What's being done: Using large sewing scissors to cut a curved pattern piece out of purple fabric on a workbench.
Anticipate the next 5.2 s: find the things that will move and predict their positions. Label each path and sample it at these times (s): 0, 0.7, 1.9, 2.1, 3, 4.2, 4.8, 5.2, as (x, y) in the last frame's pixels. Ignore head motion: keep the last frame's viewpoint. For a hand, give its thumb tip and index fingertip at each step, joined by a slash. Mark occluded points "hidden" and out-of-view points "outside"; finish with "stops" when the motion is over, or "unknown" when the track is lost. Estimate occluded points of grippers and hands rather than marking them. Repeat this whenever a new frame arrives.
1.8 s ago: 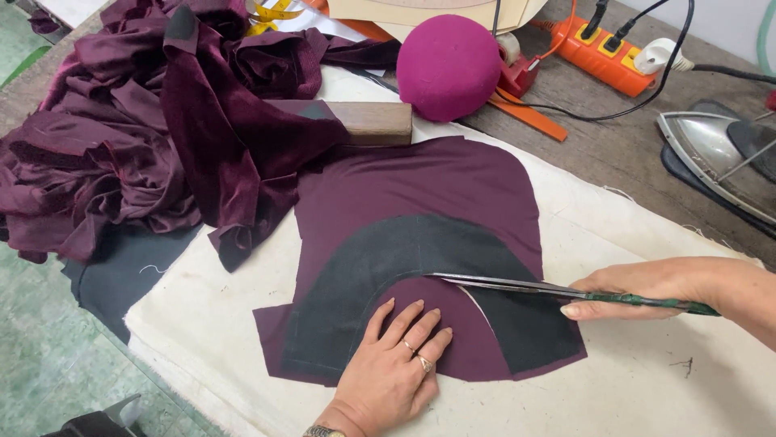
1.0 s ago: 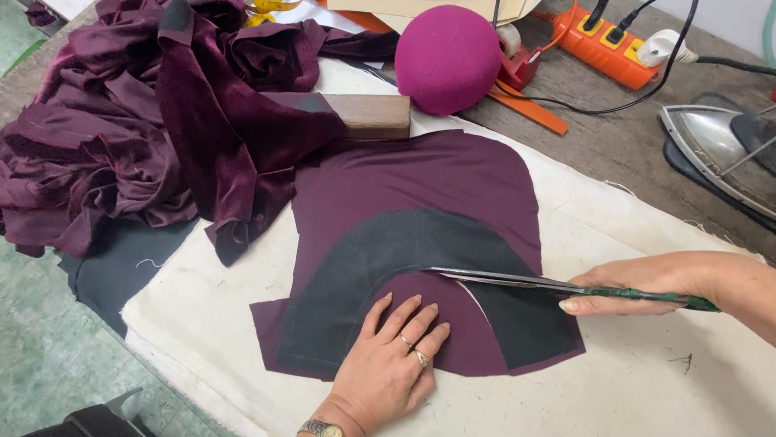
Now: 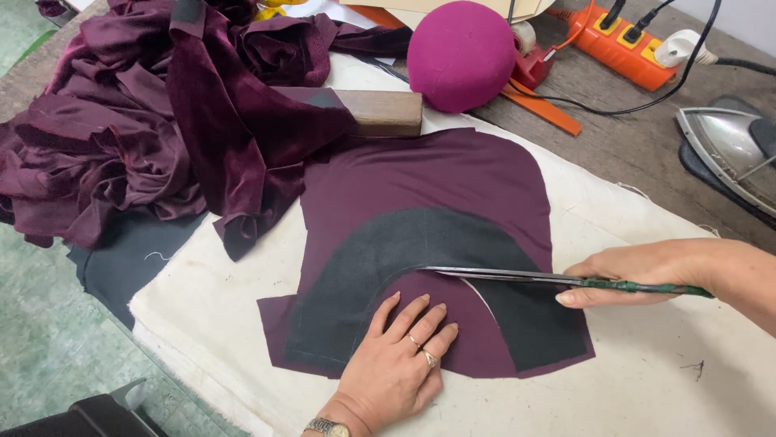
large green-handled sewing scissors: (570, 280) (571, 269) (551, 252) (554, 250) (539, 234) (522, 364) outside outside
left hand: (443, 367)/(456, 327) (442, 369)/(456, 328) (441, 371)/(454, 327) (441, 371)/(455, 328) (440, 372)/(454, 328) (331, 317)/(365, 284) (298, 326)/(334, 319) (288, 344)/(318, 355)
right hand: (562, 300)/(592, 311) (564, 293)/(606, 285) (551, 279)/(590, 265) (554, 278)/(593, 266) (540, 264)/(577, 237) (502, 373)/(533, 399) outside outside

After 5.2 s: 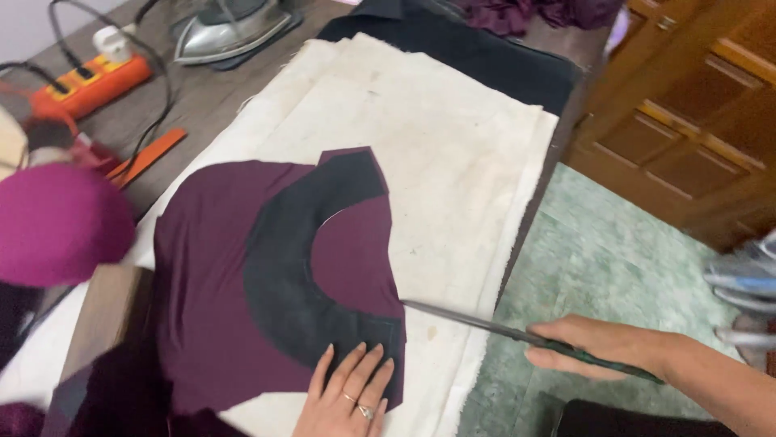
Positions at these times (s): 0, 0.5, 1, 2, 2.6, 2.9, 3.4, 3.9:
large green-handled sewing scissors: (527, 336) (552, 387) (543, 395) (529, 365) (527, 347) (527, 344) (524, 334) (523, 336)
right hand: (523, 352)/(560, 363) (550, 400)/(547, 421) (540, 412)/(562, 435) (522, 380)/(545, 398) (520, 364)/(553, 381) (522, 363)/(551, 377) (520, 354)/(551, 359) (516, 353)/(555, 360)

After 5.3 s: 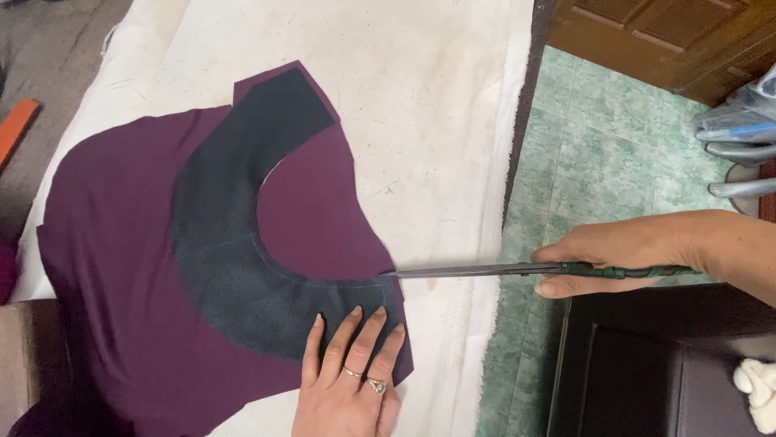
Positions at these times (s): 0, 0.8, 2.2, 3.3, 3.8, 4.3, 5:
large green-handled sewing scissors: (542, 268) (541, 266) (524, 272) (505, 285) (504, 287) (506, 296) (485, 301)
right hand: (536, 290)/(579, 291) (538, 288)/(579, 287) (522, 298)/(562, 291) (498, 310)/(541, 311) (499, 310)/(544, 309) (500, 318)/(548, 322) (479, 323)/(514, 333)

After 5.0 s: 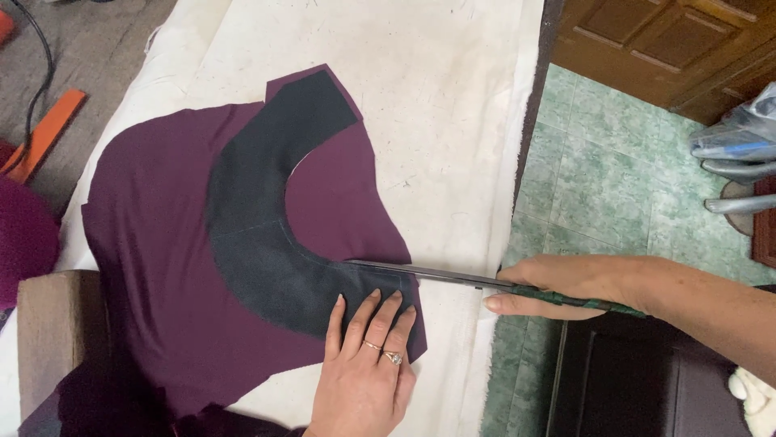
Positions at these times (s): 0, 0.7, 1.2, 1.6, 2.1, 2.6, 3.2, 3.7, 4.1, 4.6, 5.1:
large green-handled sewing scissors: (495, 285) (486, 291) (480, 292) (480, 290) (477, 290) (479, 301) (475, 304) (475, 309) (473, 309) (463, 312) (458, 318)
left hand: (408, 354)/(413, 311) (337, 323)/(335, 283) (338, 324)/(337, 286) (338, 324)/(338, 284) (337, 322)/(337, 283) (337, 322)/(336, 278) (337, 323)/(338, 280) (337, 323)/(338, 280) (337, 322)/(338, 281) (336, 323)/(331, 278) (335, 323)/(330, 278)
right hand: (489, 304)/(522, 315) (474, 312)/(489, 325) (471, 315)/(503, 319) (470, 309)/(502, 322) (466, 309)/(500, 321) (469, 321)/(501, 331) (465, 324)/(495, 338) (462, 324)/(502, 335) (459, 325)/(498, 336) (447, 330)/(481, 348) (439, 333)/(473, 349)

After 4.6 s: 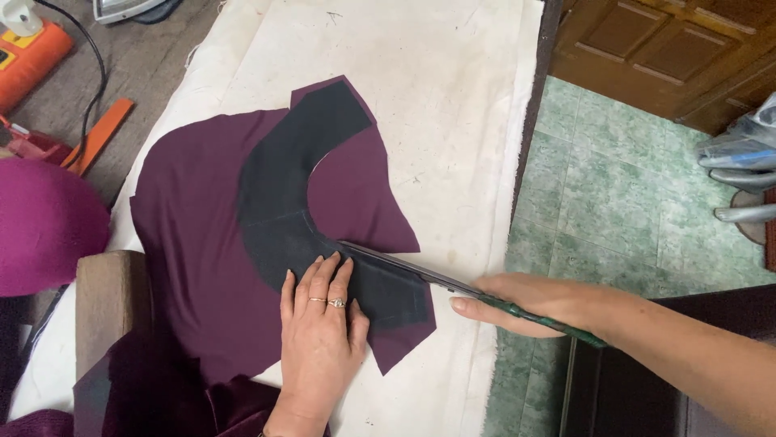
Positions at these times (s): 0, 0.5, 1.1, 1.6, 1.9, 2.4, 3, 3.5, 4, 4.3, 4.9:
large green-handled sewing scissors: (469, 291) (465, 298) (462, 303) (461, 304) (459, 304) (459, 309) (446, 309) (443, 314) (438, 316) (429, 318) (423, 324)
left hand: (353, 302)/(349, 261) (352, 302)/(348, 261) (352, 303)/(348, 262) (352, 303)/(348, 262) (352, 303)/(348, 262) (352, 304)/(348, 263) (351, 303)/(345, 261) (351, 304)/(346, 260) (352, 304)/(334, 260) stops
right hand: (455, 305)/(486, 325) (447, 310)/(479, 327) (446, 314)/(479, 329) (444, 315)/(482, 329) (444, 318)/(482, 330) (444, 322)/(451, 335) (425, 320)/(451, 342) (423, 322)/(467, 341) (415, 322)/(451, 350) (404, 319)/(444, 347) (397, 325)/(437, 352)

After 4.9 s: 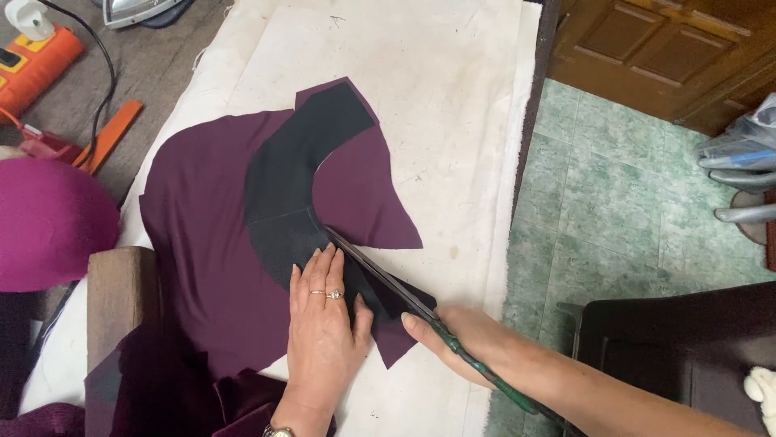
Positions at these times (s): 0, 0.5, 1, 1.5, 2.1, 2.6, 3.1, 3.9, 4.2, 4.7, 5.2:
large green-handled sewing scissors: (428, 317) (419, 325) (444, 263) (426, 153) (393, 69) (432, 130) (441, 162) (455, 216) (448, 210) (448, 213) (441, 214)
small purple velvet fabric scrap: (359, 195) (359, 195) (357, 191) (363, 186) (372, 160) (406, 165) (206, 128) (213, 144) stops
left hand: (357, 298)/(339, 252) (356, 301)/(336, 255) (353, 299)/(339, 259) (354, 290)/(353, 264) (418, 191)/(397, 170) (423, 194)/(396, 153) (303, 130)/(270, 92) (336, 136)/(337, 119) (334, 137)/(336, 118) (339, 136)/(340, 115) (335, 141)/(335, 119)
right hand: (403, 318)/(443, 344) (391, 322)/(426, 355) (430, 265)/(479, 303) (411, 149)/(449, 181) (375, 66)/(409, 96) (420, 121)/(437, 167) unknown

